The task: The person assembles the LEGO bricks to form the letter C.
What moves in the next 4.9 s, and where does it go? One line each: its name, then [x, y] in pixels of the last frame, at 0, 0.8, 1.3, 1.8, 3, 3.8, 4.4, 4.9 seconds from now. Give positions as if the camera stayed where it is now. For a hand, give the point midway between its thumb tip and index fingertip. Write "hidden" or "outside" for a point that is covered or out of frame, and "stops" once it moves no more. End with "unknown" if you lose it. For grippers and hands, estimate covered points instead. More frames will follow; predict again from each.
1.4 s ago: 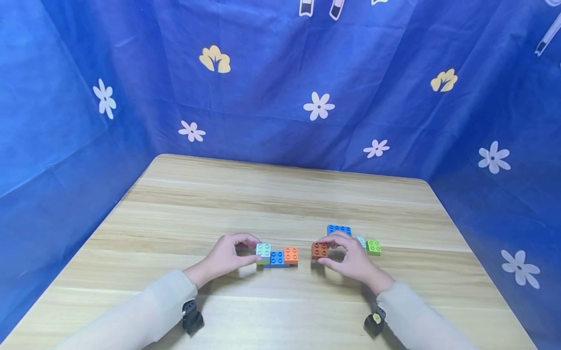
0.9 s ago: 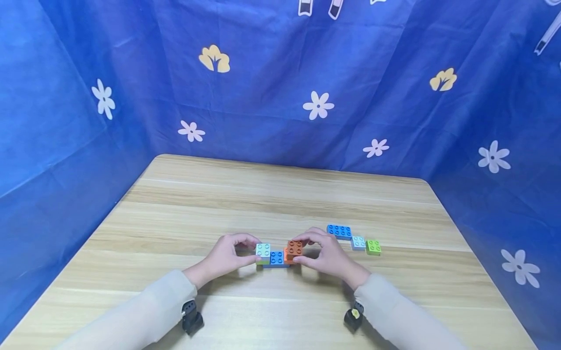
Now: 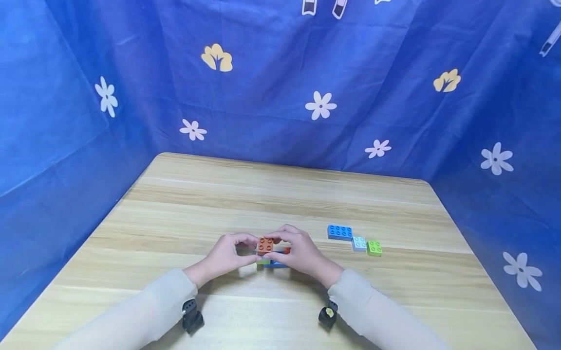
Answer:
lime green square brick: [374, 248] [374, 248] [374, 248] [374, 248] [374, 248] [374, 247] [377, 236] [358, 229]
right hand: [249, 249] [248, 250] [249, 250] [255, 249] [340, 239] [360, 248] [364, 237] [344, 231]

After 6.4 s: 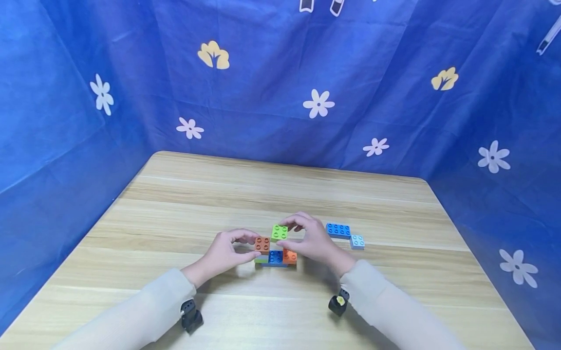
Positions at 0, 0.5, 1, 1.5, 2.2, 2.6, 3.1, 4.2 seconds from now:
lime green square brick: [280, 233] [266, 238] stops
right hand: [264, 236] [250, 241] [246, 244] [246, 244] [246, 243] [246, 243] [274, 237] [321, 231]

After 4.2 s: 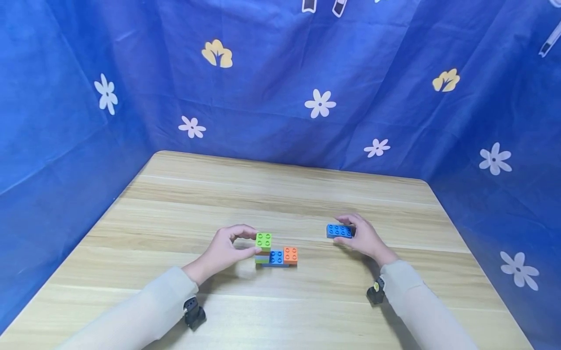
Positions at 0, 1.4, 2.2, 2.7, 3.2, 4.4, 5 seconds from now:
long blue eight-stud brick: [338, 231] [301, 225] [280, 231] [281, 233] stops
left hand: [245, 244] [244, 244] [245, 241] [246, 242] [245, 243] [254, 237] [254, 237]
right hand: [321, 230] [285, 226] [262, 233] [262, 235] [263, 238] [263, 237] [279, 238]

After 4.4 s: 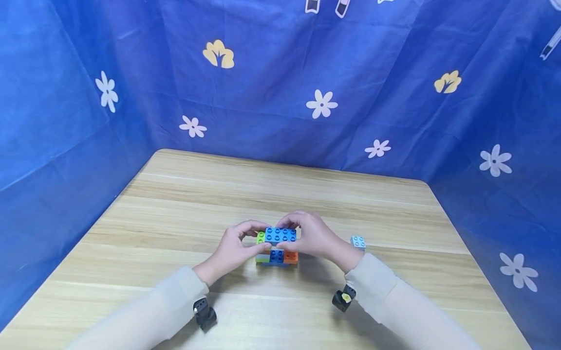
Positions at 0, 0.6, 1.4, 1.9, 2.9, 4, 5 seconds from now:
pale blue square brick: [358, 242] [358, 242] [358, 242] [358, 241] [343, 236] [298, 242] [299, 241]
right hand: [262, 238] [278, 239] [320, 234] [338, 239] [328, 238] [280, 247] [280, 244]

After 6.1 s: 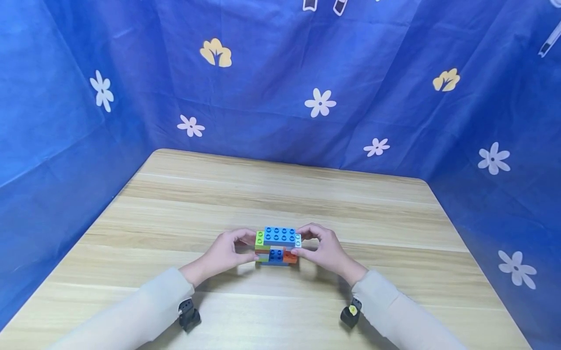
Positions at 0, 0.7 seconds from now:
brown square brick: [262, 251] [266, 236]
lime green square brick: [260, 239] [267, 229]
long blue eight-stud brick: [280, 236] [282, 220]
pale blue square brick: [297, 241] [294, 230]
right hand: [279, 244] [280, 230]

